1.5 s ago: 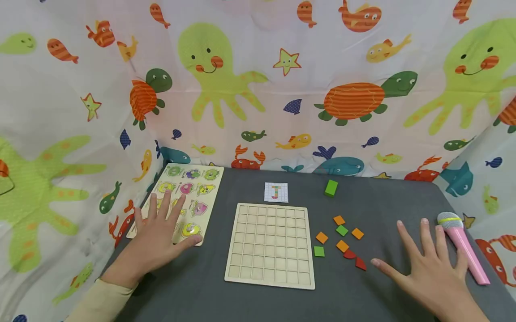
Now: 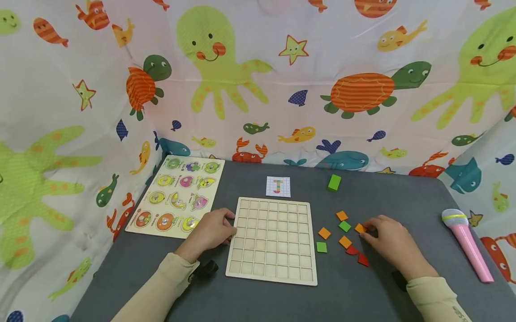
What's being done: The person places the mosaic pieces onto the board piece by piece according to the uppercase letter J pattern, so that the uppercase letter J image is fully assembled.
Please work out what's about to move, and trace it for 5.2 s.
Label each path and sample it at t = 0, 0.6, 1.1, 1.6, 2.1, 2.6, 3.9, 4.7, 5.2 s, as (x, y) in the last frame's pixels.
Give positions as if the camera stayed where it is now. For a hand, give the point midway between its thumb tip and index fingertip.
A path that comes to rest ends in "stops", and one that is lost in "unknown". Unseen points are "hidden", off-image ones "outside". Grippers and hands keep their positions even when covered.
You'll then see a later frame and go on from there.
orange square tile: (360, 229) (349, 223) (293, 211) (264, 211) stops
right hand: (362, 233) (350, 227) (297, 213) (267, 212) (267, 212) (267, 213) (306, 210) (344, 214) (344, 216)

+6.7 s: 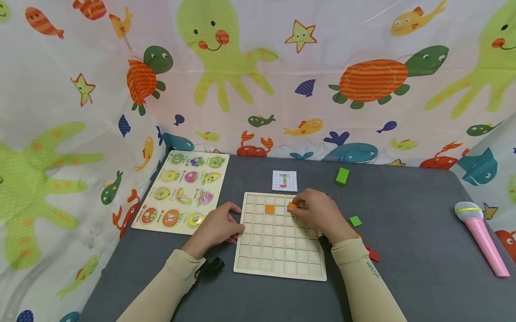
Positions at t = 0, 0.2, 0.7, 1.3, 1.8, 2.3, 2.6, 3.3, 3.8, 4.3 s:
right hand: (294, 207) (292, 208) (291, 210) (291, 211) (300, 209) (344, 219) (359, 221) (354, 220) stops

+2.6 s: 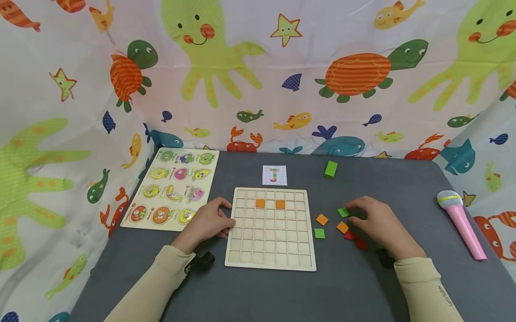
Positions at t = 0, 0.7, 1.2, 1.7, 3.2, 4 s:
green square tile: (343, 212) (343, 212) (344, 213) (342, 211) (269, 202) (269, 203)
right hand: (346, 213) (342, 212) (343, 214) (342, 212) (272, 203) (272, 204)

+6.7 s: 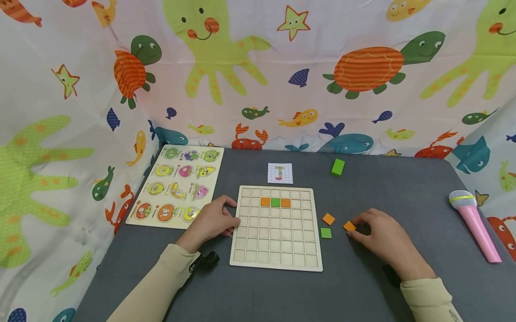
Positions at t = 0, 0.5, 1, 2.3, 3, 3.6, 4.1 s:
orange square tile: (350, 227) (344, 221) (306, 208) (274, 212) stops
right hand: (350, 230) (345, 225) (309, 210) (279, 212) (279, 213) (279, 213) (288, 212)

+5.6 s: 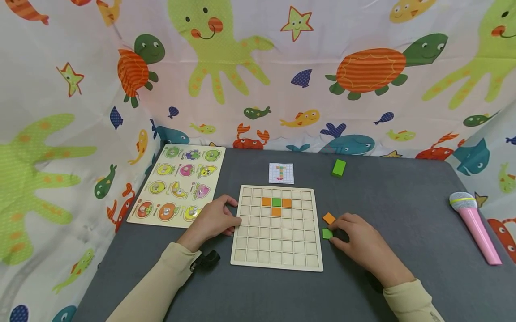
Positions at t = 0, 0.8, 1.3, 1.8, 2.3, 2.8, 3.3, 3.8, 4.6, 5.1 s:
green square tile: (327, 233) (293, 218) (277, 221) stops
right hand: (331, 235) (298, 219) (281, 221) (281, 222) (281, 222) (280, 222) (283, 219) (310, 216) (331, 219) (332, 217)

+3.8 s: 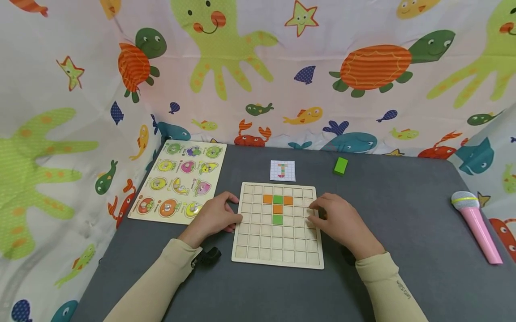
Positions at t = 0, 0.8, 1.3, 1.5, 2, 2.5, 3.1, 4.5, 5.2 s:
orange square tile: (331, 216) (331, 216) (330, 215) (331, 215) (327, 214) (303, 220) (279, 228) (276, 230) (276, 230)
right hand: (311, 214) (332, 217) (334, 216) (333, 215) (330, 215) (309, 221) (284, 229) stops

